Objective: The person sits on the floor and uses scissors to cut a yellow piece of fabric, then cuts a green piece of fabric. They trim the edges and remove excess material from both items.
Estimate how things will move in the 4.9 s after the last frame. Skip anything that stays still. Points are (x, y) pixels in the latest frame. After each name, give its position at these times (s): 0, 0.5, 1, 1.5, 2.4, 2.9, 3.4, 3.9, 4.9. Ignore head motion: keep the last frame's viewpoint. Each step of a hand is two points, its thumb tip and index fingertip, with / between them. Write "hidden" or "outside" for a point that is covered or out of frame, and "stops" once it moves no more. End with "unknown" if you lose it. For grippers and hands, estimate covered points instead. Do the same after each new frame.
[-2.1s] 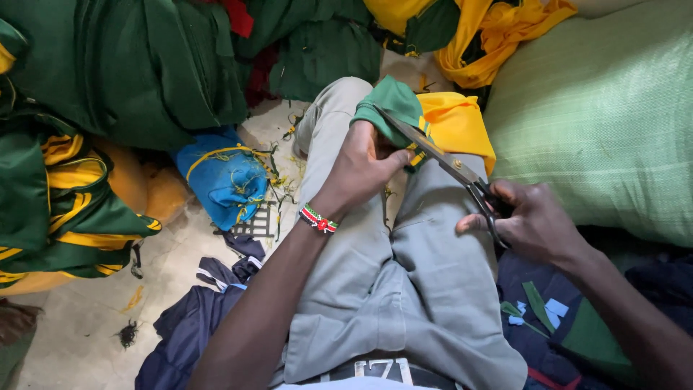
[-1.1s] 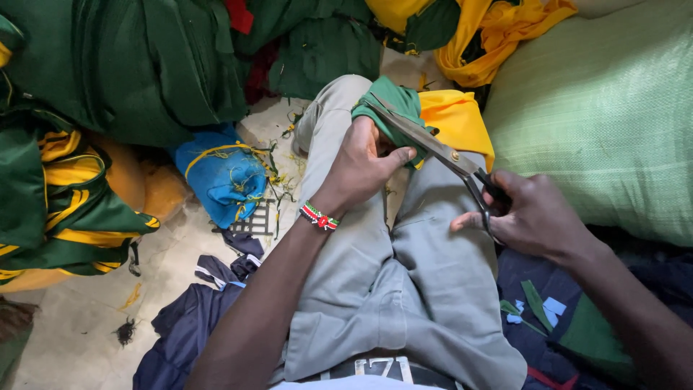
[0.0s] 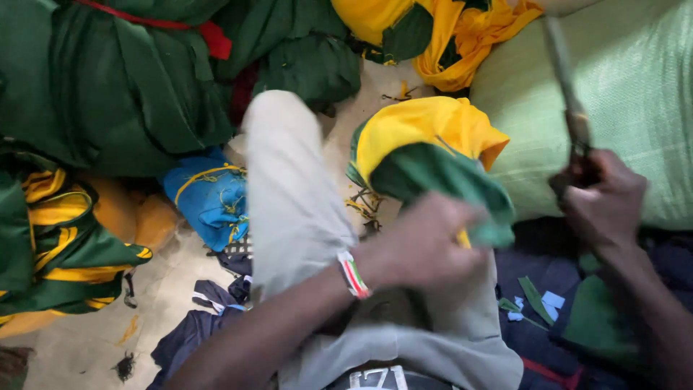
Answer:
large black-handled scissors: (576, 117) (526, 97) (659, 158) (507, 153) (490, 131) (418, 100) (368, 98) (366, 97) (362, 101)
green and yellow V-neck jersey: (431, 152) (476, 183) (517, 201) (472, 184) (466, 159) (393, 141) (354, 139) (355, 133) (358, 126)
left hand: (481, 249)/(480, 241) (466, 250)/(459, 203) (550, 306)/(590, 288) (402, 183)/(395, 182) (400, 111)/(410, 111) (322, 100)/(355, 121) (311, 152)/(300, 135) (336, 169)/(324, 163) (317, 145)/(303, 144)
right hand: (565, 180)/(574, 171) (503, 160)/(512, 161) (606, 212)/(620, 220) (481, 229)/(519, 215) (481, 193)/(504, 197) (405, 164)/(430, 164) (369, 160)/(398, 153) stops

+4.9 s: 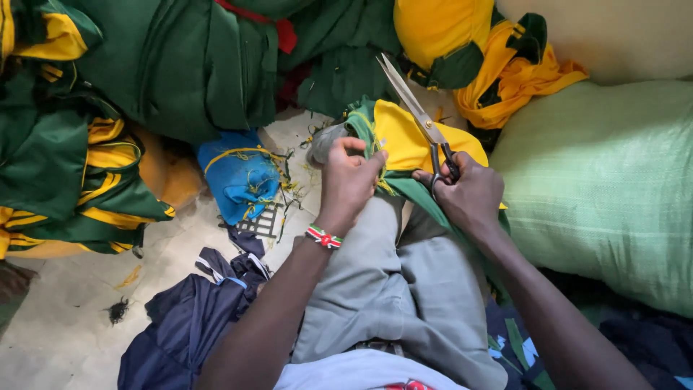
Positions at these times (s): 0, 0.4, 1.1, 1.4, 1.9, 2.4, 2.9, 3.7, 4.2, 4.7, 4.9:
large black-handled scissors: (428, 126) (427, 128) (470, 196) (457, 193) (449, 190) (452, 196) (433, 182) (476, 218) (462, 213) (474, 211) (475, 203)
green and yellow V-neck jersey: (420, 147) (417, 150) (432, 161) (431, 161) (431, 161) (432, 163) (431, 162) (433, 170) (437, 174) (437, 167) (440, 163)
left hand: (382, 154)/(366, 150) (378, 160)/(381, 160) (373, 160)/(378, 161) (375, 162)/(377, 162) (373, 162)/(375, 162) (371, 160)/(373, 162) (375, 156)/(373, 166) (380, 189)/(384, 189) (385, 189)/(386, 194) (373, 175)/(376, 179) (384, 155)/(387, 161)
right hand: (417, 177)/(445, 177) (421, 179)/(446, 178) (485, 257)/(531, 237) (489, 242)/(518, 224) (486, 238)/(502, 224) (489, 252)/(504, 236) (475, 226)/(484, 224) (524, 267)/(532, 258) (478, 251)/(522, 251) (526, 257)/(531, 250) (478, 247)/(527, 245)

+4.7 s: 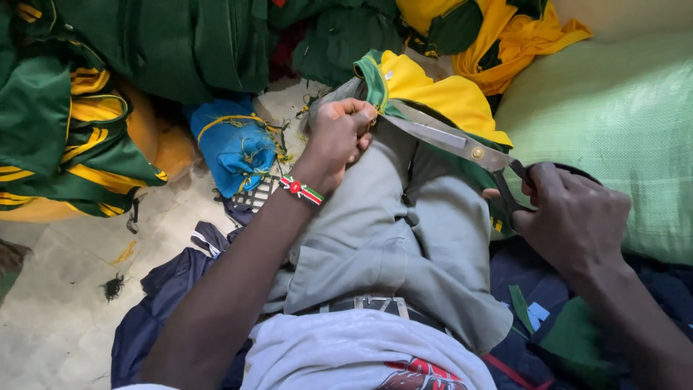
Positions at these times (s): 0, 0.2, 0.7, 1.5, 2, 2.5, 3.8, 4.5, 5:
large black-handled scissors: (478, 153) (478, 142) (508, 135) (526, 140) (518, 133) (497, 98) (502, 56) (516, 36) (513, 73)
green and yellow V-neck jersey: (439, 101) (442, 96) (448, 92) (455, 91) (457, 95) (458, 98) (454, 89) (428, 103) (421, 105)
left hand: (370, 113)/(373, 116) (381, 90)/(385, 96) (414, 72)/(420, 82) (423, 84)/(427, 84) (440, 93)/(445, 95) (435, 114)/(434, 120) (396, 59)/(415, 53) (373, 101)/(384, 98) (357, 114)/(354, 114)
right hand: (532, 198)/(537, 190) (481, 189)/(533, 184) (544, 186)/(563, 182) (538, 181)/(587, 185) (535, 172)/(576, 173) (474, 154)/(509, 150) (470, 120)/(479, 123) (485, 100)/(496, 108) (497, 158)/(509, 143)

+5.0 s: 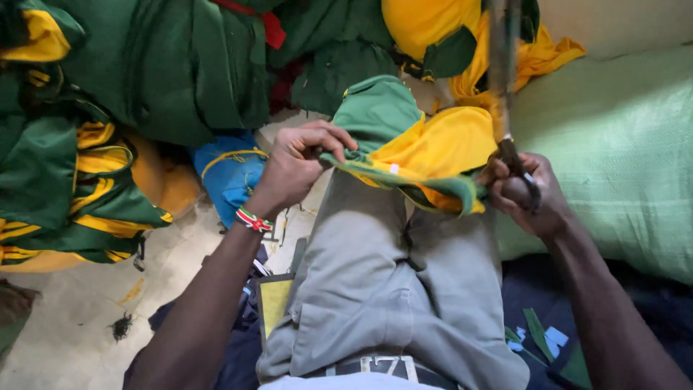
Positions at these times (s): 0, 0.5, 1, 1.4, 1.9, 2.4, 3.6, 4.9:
large black-handled scissors: (501, 108) (460, 130) (468, 127) (480, 124) (478, 132) (554, 75) (503, 102) (485, 175)
left hand: (348, 160)/(345, 162) (306, 164)/(331, 173) (360, 167)/(359, 151) (353, 160)/(344, 157) (347, 143)/(345, 148) (320, 109)/(324, 97) (398, 167)/(414, 162) (408, 165)/(409, 161)
right hand: (493, 191)/(503, 176) (471, 199)/(480, 192) (473, 192)/(483, 189) (473, 188)/(482, 187) (483, 197)/(490, 197) (515, 139)/(530, 142) (487, 165)/(518, 165) (521, 210)/(566, 200)

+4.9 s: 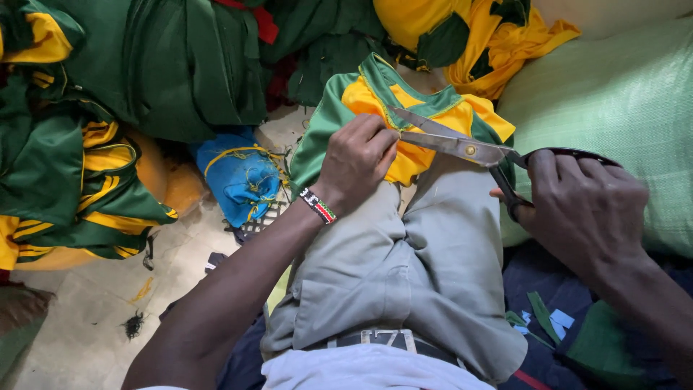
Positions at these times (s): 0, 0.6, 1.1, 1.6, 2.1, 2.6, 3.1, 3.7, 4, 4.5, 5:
large black-handled scissors: (470, 151) (463, 157) (493, 165) (482, 168) (494, 151) (465, 123) (414, 106) (425, 107) (423, 105) (454, 170) (449, 179)
green and yellow V-neck jersey: (398, 125) (401, 124) (401, 126) (403, 125) (404, 130) (389, 126) (374, 125) (390, 122) stops
left hand: (392, 142)/(392, 138) (393, 144)/(385, 148) (386, 140)/(383, 136) (371, 126)/(370, 127) (387, 113)/(380, 104) (285, 180)/(290, 206) (377, 169)/(381, 171) (342, 143)/(349, 142) (374, 166)/(378, 168) (337, 156)/(341, 157) (352, 162)/(356, 162)
right hand: (507, 184)/(550, 170) (517, 184)/(541, 181) (496, 223)/(552, 213) (526, 219)/(540, 205) (491, 211)/(532, 215) (464, 184)/(496, 171) (445, 158)/(447, 145) (452, 156)/(451, 147) (450, 156)/(450, 145) (466, 226)/(503, 209) (483, 221)/(512, 209)

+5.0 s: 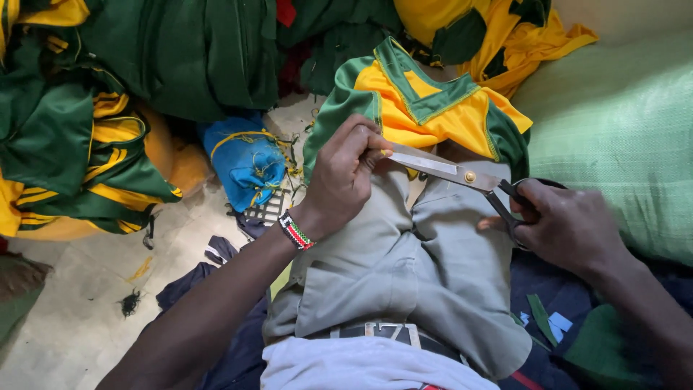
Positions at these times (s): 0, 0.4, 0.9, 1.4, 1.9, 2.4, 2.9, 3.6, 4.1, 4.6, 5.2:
large black-handled scissors: (470, 177) (486, 120) (448, 92) (529, 107) (518, 138) (408, 91) (402, 82) (405, 85) (440, 131) (450, 143) (435, 146)
green and yellow V-neck jersey: (414, 110) (406, 120) (398, 118) (424, 110) (452, 121) (455, 134) (449, 122) (440, 123) (421, 126) stops
left hand: (381, 150)/(386, 150) (283, 159)/(281, 121) (309, 165)/(311, 182) (310, 135)/(303, 143) (372, 98)/(369, 104) (357, 98)/(362, 111) (371, 127)/(365, 109) (352, 143)/(355, 140) (332, 146)/(337, 140) (338, 150)/(339, 148) (336, 153)/(339, 149)
right hand: (501, 222)/(532, 211) (493, 176)/(528, 168) (480, 135)/(486, 126) (527, 174)/(540, 172) (510, 194)/(540, 204) (403, 146)/(431, 143) (396, 140)/(425, 141) (401, 141)/(428, 145) (496, 172)/(502, 157) (486, 195)/(530, 166) (474, 188)/(507, 157)

